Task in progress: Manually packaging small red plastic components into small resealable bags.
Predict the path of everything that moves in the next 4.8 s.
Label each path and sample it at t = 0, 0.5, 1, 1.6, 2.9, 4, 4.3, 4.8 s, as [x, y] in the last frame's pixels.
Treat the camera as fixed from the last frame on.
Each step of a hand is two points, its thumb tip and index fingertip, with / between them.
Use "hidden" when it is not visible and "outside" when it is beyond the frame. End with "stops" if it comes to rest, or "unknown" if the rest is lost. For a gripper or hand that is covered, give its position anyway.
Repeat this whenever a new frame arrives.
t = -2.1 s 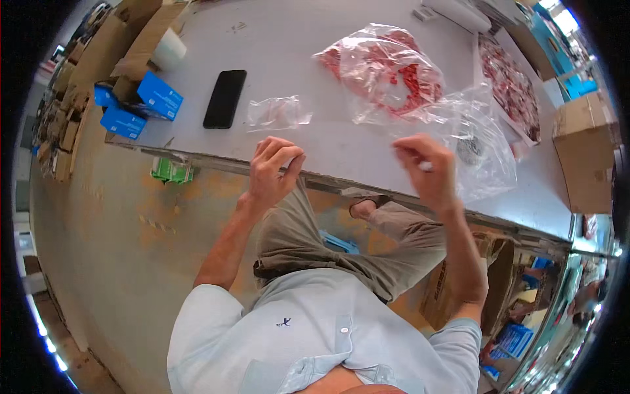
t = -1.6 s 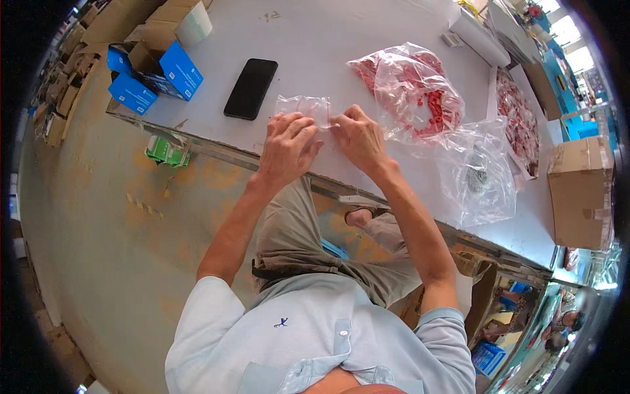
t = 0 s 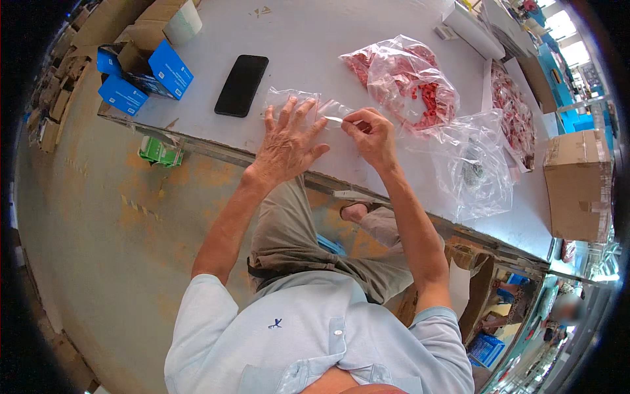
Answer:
small clear resealable bag: [337, 113] [340, 117] [338, 115] [371, 133] [396, 162] [405, 165] [410, 172] [415, 171]
left hand: [326, 150]/[324, 122] [326, 146]/[317, 115] [316, 96]/[312, 87] [351, 135]/[345, 136] [394, 153]/[389, 154] [400, 156]/[395, 156] [402, 165]/[402, 163] [406, 162]/[408, 162]
right hand: [343, 125]/[344, 121] [358, 106]/[356, 107] [360, 110]/[355, 114] [387, 129]/[383, 130] [399, 156]/[395, 159] [409, 161]/[403, 158] [411, 169]/[408, 163] [415, 167]/[413, 168]

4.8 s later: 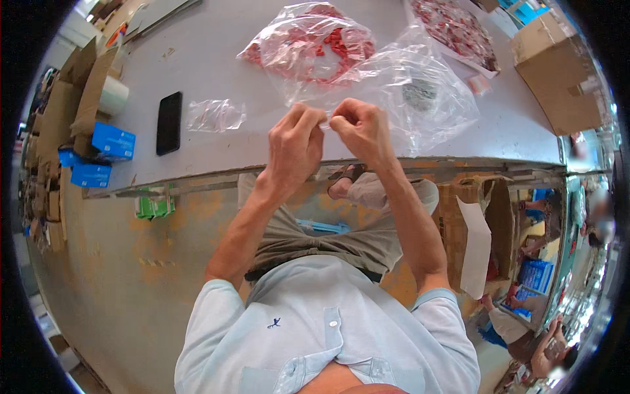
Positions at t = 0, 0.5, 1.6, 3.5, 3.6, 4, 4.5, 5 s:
small clear resealable bag: [326, 122] [328, 122] [355, 129] [345, 122] [342, 121] [316, 117] [293, 105] [304, 109]
left hand: [316, 118]/[318, 117] [322, 135]/[324, 130] [354, 137]/[355, 131] [341, 131]/[342, 126] [337, 132]/[338, 127] [313, 130]/[314, 126] [297, 120]/[296, 116] [309, 123]/[311, 117]
right hand: [334, 119]/[335, 120] [367, 117]/[365, 113] [417, 90]/[415, 90] [366, 106]/[358, 102] [366, 99]/[359, 96] [330, 55]/[326, 52] [313, 68]/[315, 64] [305, 103]/[314, 96]

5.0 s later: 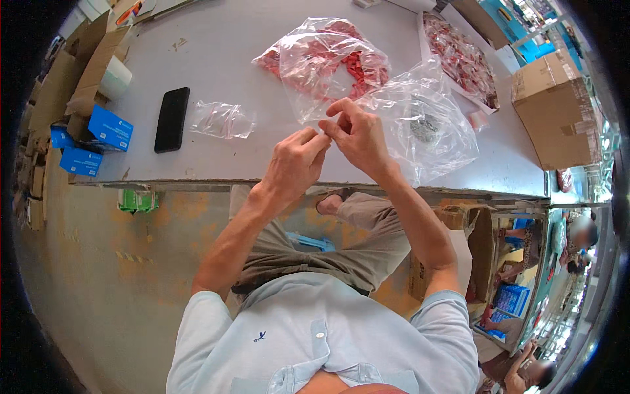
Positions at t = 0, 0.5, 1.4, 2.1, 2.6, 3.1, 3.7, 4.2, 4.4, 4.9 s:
small clear resealable bag: [321, 129] [313, 129] [312, 122] [326, 142] [319, 138] [322, 136] [327, 133] [325, 140] [326, 140] [332, 140]
small red plastic component: hidden hidden hidden [326, 153] [313, 151] [317, 146] [320, 146] [318, 152] [319, 152] [323, 149]
small red plastic component: hidden hidden hidden [323, 132] [320, 129] [322, 128] [325, 138] [324, 146] [327, 144] [334, 140]
left hand: [324, 144]/[327, 138] [312, 141]/[314, 138] [317, 139]/[320, 134] [317, 144]/[319, 140] [313, 140]/[313, 136] [315, 134]/[318, 129] [323, 127]/[326, 108] [325, 134]/[327, 127] stops
right hand: [324, 123]/[332, 117] [343, 72]/[340, 67] [322, 124]/[321, 116] [333, 131]/[333, 130] [331, 129]/[329, 125] [332, 130]/[329, 126] [337, 126]/[333, 123] [338, 129]/[337, 126] [338, 133]/[337, 127] [346, 136]/[346, 131]

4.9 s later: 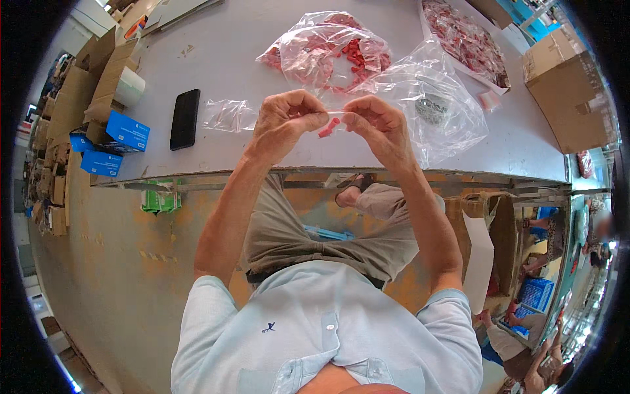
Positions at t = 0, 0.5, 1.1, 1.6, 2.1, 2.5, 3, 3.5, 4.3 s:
small clear resealable bag: [332, 123] [341, 135] [478, 57] hidden hidden hidden hidden hidden hidden
small clear resealable bag: hidden hidden hidden hidden [245, 112] [266, 104] [275, 118] [302, 126] [327, 139]
left hand: [323, 119]/[324, 116] [335, 127]/[335, 123] [294, 136]/[293, 133] [236, 148]/[231, 136] [265, 146]/[253, 122] [265, 144]/[251, 120] [262, 124]/[257, 112] [286, 130]/[283, 134] [322, 137]/[323, 135]
right hand: [345, 119]/[345, 114] [354, 131]/[355, 124] [475, 47]/[474, 46] [284, 129]/[280, 123] [268, 110]/[275, 107] [279, 101]/[282, 103] [297, 115]/[298, 119] [327, 118]/[329, 115] [332, 130]/[329, 131]

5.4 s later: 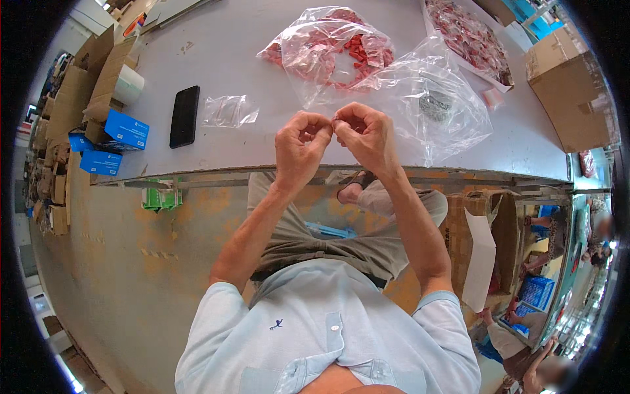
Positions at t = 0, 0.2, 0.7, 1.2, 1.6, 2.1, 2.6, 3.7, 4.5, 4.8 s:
small clear resealable bag: [333, 126] [333, 127] [335, 123] [338, 119] [331, 128] [338, 124] [338, 124] [358, 130] stops
left hand: [327, 124]/[328, 123] [329, 127]/[331, 124] [324, 121]/[324, 120] [328, 127]/[332, 119] [327, 138]/[330, 131] [327, 133]/[327, 128] [331, 133]/[331, 128] [348, 139]/[350, 133] stops
right hand: [338, 123]/[335, 120] [341, 125]/[338, 121] [341, 122]/[345, 119] [345, 124]/[343, 126] [346, 122]/[344, 121] [388, 47]/[382, 41] [441, 110]/[437, 109] [434, 106]/[432, 104] [368, 126]/[366, 121] [365, 127]/[364, 120]

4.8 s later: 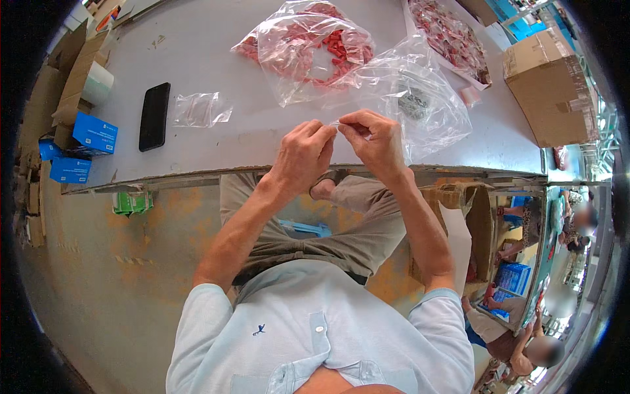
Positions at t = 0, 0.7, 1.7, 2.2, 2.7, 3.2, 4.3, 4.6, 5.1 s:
small clear resealable bag: [334, 128] [334, 121] [330, 118] [332, 124] [332, 126] [336, 128] [335, 127] [320, 125] [303, 116]
left hand: [328, 139]/[332, 133] [317, 122]/[320, 119] [319, 127]/[321, 124] [320, 131]/[322, 126] [327, 134]/[330, 128] [331, 136]/[332, 131] [326, 137]/[328, 132] [311, 136]/[313, 131] [296, 127]/[298, 123]
right hand: [344, 126]/[343, 118] [409, 99]/[408, 95] [411, 91]/[408, 86] [404, 106]/[401, 102] [407, 106]/[404, 103] [403, 108]/[402, 105] [354, 115]/[352, 107] [340, 52]/[337, 49] [324, 63]/[321, 57]

